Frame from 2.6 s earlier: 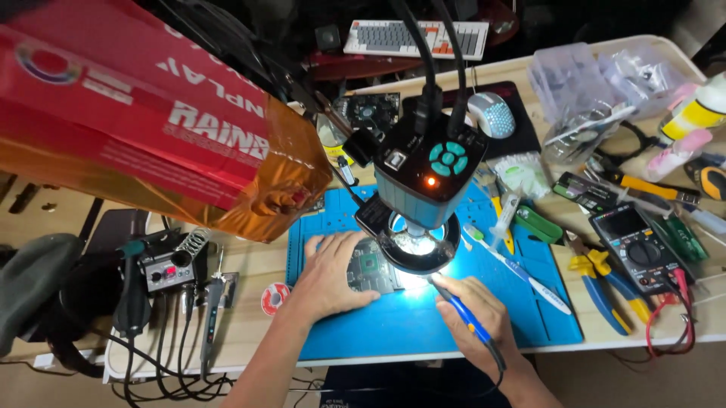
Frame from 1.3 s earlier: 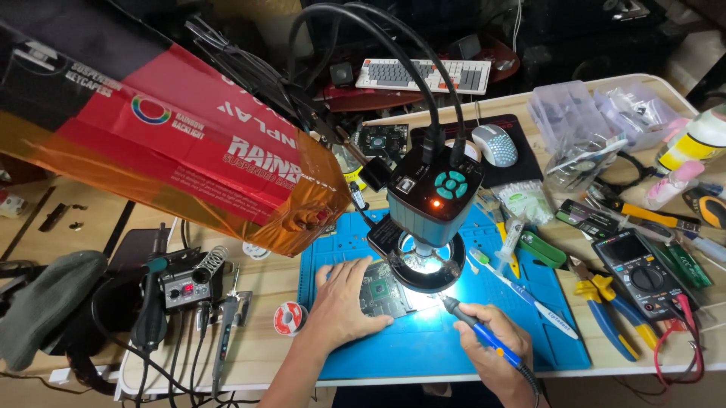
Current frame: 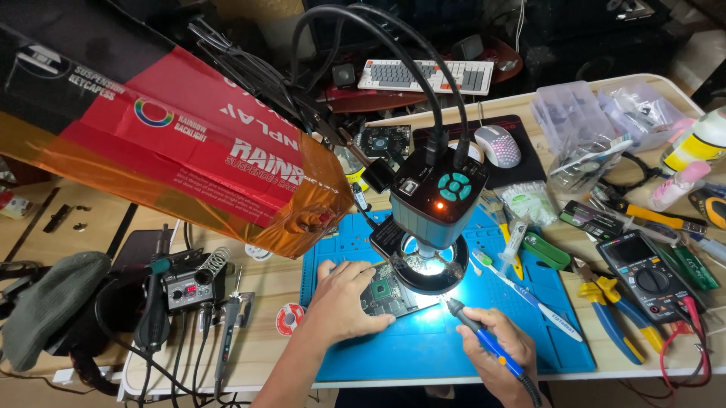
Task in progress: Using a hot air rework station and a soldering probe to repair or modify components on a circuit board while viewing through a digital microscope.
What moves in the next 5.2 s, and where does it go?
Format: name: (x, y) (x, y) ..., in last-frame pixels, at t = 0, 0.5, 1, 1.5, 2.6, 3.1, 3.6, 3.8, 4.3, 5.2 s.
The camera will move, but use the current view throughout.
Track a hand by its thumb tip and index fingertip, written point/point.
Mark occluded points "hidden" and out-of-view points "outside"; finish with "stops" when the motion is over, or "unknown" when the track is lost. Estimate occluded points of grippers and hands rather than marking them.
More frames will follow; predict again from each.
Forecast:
blue soldering iron: (482, 332) (482, 332) (482, 333) (480, 333) (479, 333) (479, 332) (478, 332) (478, 333) (421, 389) (357, 388)
left hand: (393, 319)/(373, 272) (393, 318)/(374, 273) (393, 319)/(374, 272) (393, 320)/(373, 271) (395, 321)/(374, 269) (395, 321)/(375, 269) (396, 323)/(376, 268) (397, 325)/(374, 265) (404, 386)/(411, 381) (352, 382)/(345, 384)
right hand: (461, 329)/(466, 311) (461, 330)/(465, 312) (460, 331)/(464, 313) (459, 331)/(463, 313) (459, 331)/(463, 311) (459, 330)/(463, 311) (458, 330)/(464, 310) (458, 329)/(464, 310) (413, 390)/(416, 369) (441, 362)/(439, 344)

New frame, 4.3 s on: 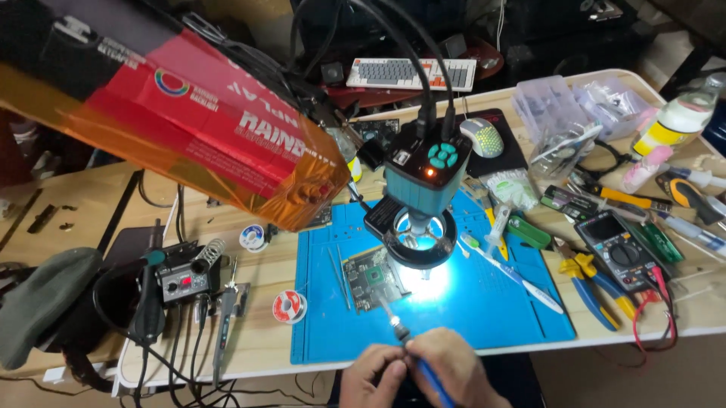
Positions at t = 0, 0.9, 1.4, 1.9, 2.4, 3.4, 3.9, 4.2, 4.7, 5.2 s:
blue soldering iron: (417, 362) (356, 367) (356, 346) (363, 346) (367, 340) (387, 349) (436, 345) (459, 334) (471, 311) (468, 314)
left hand: (401, 360)/(407, 357) (351, 361)/(344, 364) (350, 340)/(351, 324) (360, 338)/(361, 326) (364, 331)/(368, 320) (384, 344)/(381, 338) (423, 347)/(416, 336) (386, 310)/(369, 270) (390, 306)/(366, 241) (391, 307)/(365, 240)
right hand: (410, 363)/(412, 343) (436, 337)/(433, 319) (430, 300)/(435, 274) (433, 299)/(439, 283) (434, 298)/(441, 286) (421, 335)/(433, 338) (436, 363)/(444, 356) (468, 340)/(449, 328) (459, 313)/(458, 295) (456, 315)/(455, 294)

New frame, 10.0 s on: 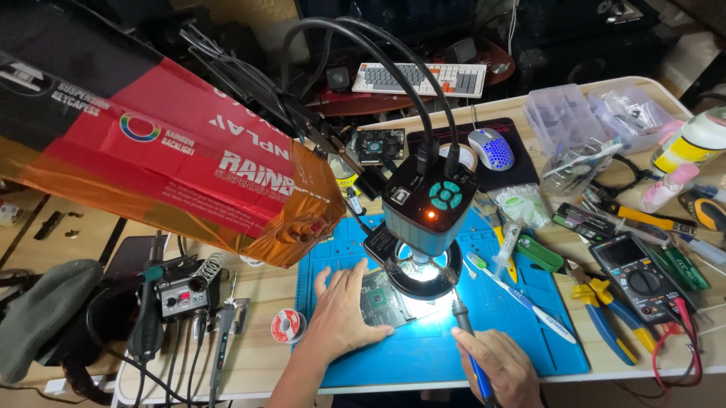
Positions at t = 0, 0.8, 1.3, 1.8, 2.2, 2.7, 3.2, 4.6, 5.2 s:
blue soldering iron: (472, 355) outside (396, 389) (366, 354) (370, 352) stops
flux syringe: (507, 247) (507, 247) (507, 247) (507, 247) (490, 276) (464, 318) (454, 313) stops
left hand: (394, 332)/(363, 259) outside/(426, 401) outside/(396, 404) (370, 373)/(370, 365) (371, 371)/(369, 363) (373, 373)/(371, 362) (374, 372)/(367, 369) (380, 372)/(377, 364) (380, 372)/(376, 363)
right hand: (458, 348)/(456, 328) outside/(414, 373) (478, 383)/(469, 361) (487, 285)/(502, 248) (493, 278)/(501, 273) (484, 323)/(469, 311) (472, 326)/(457, 321) (471, 327)/(457, 311) (471, 328)/(456, 311)

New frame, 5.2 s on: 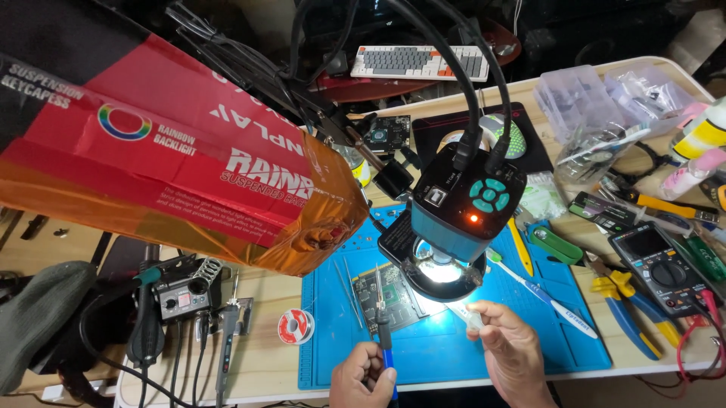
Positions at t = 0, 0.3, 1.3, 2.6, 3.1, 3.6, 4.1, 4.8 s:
blue soldering iron: (387, 351) (387, 351) (387, 352) (419, 383) outside (504, 376) (465, 393) (507, 348)
flux syringe: (467, 315) (467, 315) (467, 315) (529, 254) (517, 264) stops
red-labeled solder wire spool: (295, 326) (295, 326) (295, 326) (295, 326) (295, 326) hidden hidden (399, 333)
left hand: (393, 372)/(389, 362) (394, 372)/(389, 363) (394, 372)/(390, 364) (426, 406)/(420, 399) outside (322, 305)/(316, 298) (421, 384)/(420, 392) (407, 316)/(410, 326)
right hand: (488, 325)/(470, 307) (488, 324)/(470, 306) (487, 325)/(469, 306) (520, 294)/(530, 272) outside/(465, 389) (483, 376)/(485, 350) (441, 389)/(443, 372) (477, 337)/(481, 324)

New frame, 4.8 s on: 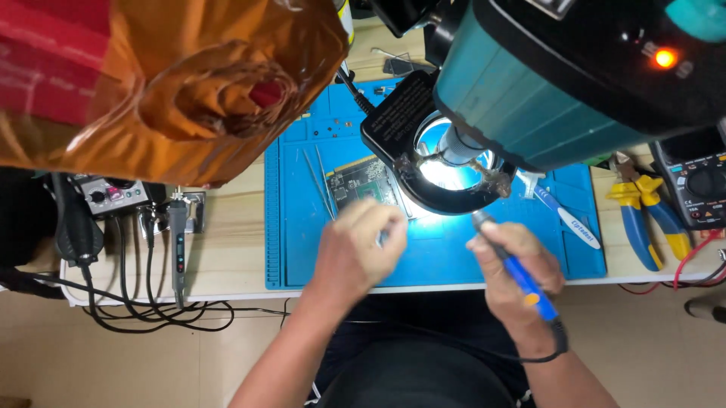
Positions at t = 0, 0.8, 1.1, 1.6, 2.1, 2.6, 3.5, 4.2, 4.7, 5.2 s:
blue soldering iron: (509, 261) (501, 238) (499, 237) (500, 232) (499, 231) (499, 234) (494, 234) stops
left hand: (393, 220)/(396, 232) (392, 170)/(390, 180) (383, 171)/(375, 191) (395, 178)/(384, 193) (395, 184)/(386, 196) (394, 186)/(382, 201) (396, 188)/(385, 203) stops
right hand: (475, 246)/(483, 232) (472, 221)/(480, 213) (470, 224)/(483, 211) (476, 220)/(481, 209) (473, 220)/(480, 207) (471, 223)/(479, 209) (467, 223)/(474, 212) stops

